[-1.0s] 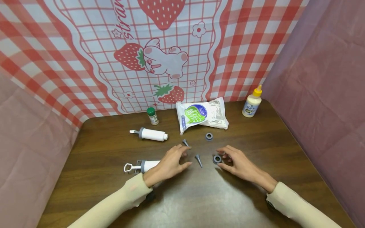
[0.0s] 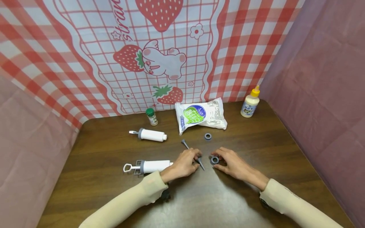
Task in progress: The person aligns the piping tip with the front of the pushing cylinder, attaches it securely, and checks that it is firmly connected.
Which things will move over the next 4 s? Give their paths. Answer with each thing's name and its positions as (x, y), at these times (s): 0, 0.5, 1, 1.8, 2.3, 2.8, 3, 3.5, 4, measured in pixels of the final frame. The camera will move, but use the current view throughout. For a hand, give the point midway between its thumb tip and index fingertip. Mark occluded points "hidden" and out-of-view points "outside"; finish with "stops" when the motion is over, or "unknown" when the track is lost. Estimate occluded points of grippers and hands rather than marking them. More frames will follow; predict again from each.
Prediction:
grey piping tip: (201, 164) (205, 170) (205, 171) (204, 163) (204, 160) (207, 159) stops
grey coupling ring: (214, 160) (215, 161) (215, 162) (214, 161) (211, 159) (206, 159) (205, 160) (202, 161) (202, 159)
left hand: (200, 160) (201, 166) (202, 169) (200, 164) (201, 161) (202, 162) (201, 161) (200, 160) (196, 160)
right hand: (212, 160) (212, 162) (212, 163) (215, 161) (211, 160) (207, 160) (205, 160) stops

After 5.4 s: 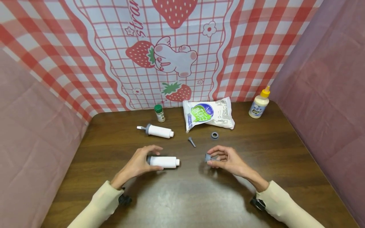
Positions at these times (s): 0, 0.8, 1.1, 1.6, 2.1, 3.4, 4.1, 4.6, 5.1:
white piping cylinder with grey stand: (160, 162) (160, 162) (163, 161) (171, 161) (178, 162) (186, 162) stops
left hand: (163, 159) (161, 163) (164, 163) (171, 163) (179, 163) (186, 164) stops

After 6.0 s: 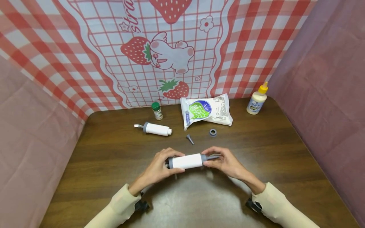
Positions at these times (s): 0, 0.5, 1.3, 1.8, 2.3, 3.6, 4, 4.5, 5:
white piping cylinder with grey stand: (183, 161) (183, 164) (183, 164) (182, 165) (181, 164) (174, 166) stops
grey piping tip: (213, 157) (215, 160) (212, 160) (212, 162) (210, 159) (201, 164) stops
grey coupling ring: (204, 158) (205, 162) (203, 161) (203, 162) (201, 160) (193, 164) stops
left hand: (184, 164) (185, 165) (184, 166) (183, 167) (182, 166) (174, 167) (175, 162) (179, 145) (186, 138)
right hand: (203, 159) (202, 158) (203, 162) (202, 162) (200, 161) (192, 164) (196, 163) (207, 149) (214, 137)

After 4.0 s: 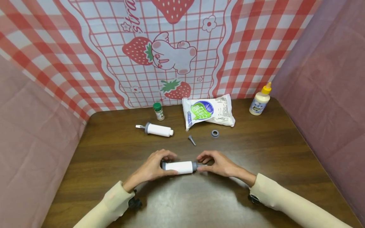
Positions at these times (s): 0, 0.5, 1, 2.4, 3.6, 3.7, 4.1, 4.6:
grey piping tip: (192, 141) (192, 141) (192, 141) (194, 143) (194, 142) (194, 142) (196, 141) (200, 144)
grey coupling ring: (215, 134) (215, 134) (215, 134) (214, 134) (212, 141) stops
left hand: (176, 164) (181, 146) (188, 139) (192, 139) (191, 141) (191, 141) (192, 142) (196, 144)
right hand: (198, 164) (209, 151) (216, 138) (213, 134) (212, 141) stops

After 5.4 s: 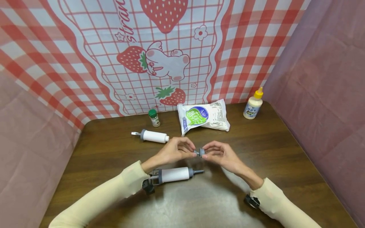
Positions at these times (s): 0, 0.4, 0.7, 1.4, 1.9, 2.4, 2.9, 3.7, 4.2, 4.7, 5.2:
white piping cylinder with grey cap: (153, 136) (153, 136) (153, 136) (153, 136) (153, 136) (153, 136) (153, 135) (154, 140) (158, 141) (166, 147) (175, 153)
grey piping tip: (197, 152) (202, 152) (204, 153) (206, 153) (207, 155) stops
left hand: (194, 153) (197, 154) (196, 155) (189, 153) (171, 142) (154, 134) (150, 134) (152, 141) (156, 143) (164, 148) (173, 154)

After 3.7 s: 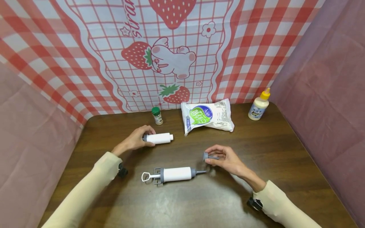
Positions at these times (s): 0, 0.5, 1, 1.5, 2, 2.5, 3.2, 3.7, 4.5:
white piping cylinder with grey cap: (157, 139) (161, 140) (169, 146) (179, 153) (184, 158) (185, 161) stops
left hand: (154, 139) (159, 142) (167, 147) (176, 154) (181, 158) (183, 161) stops

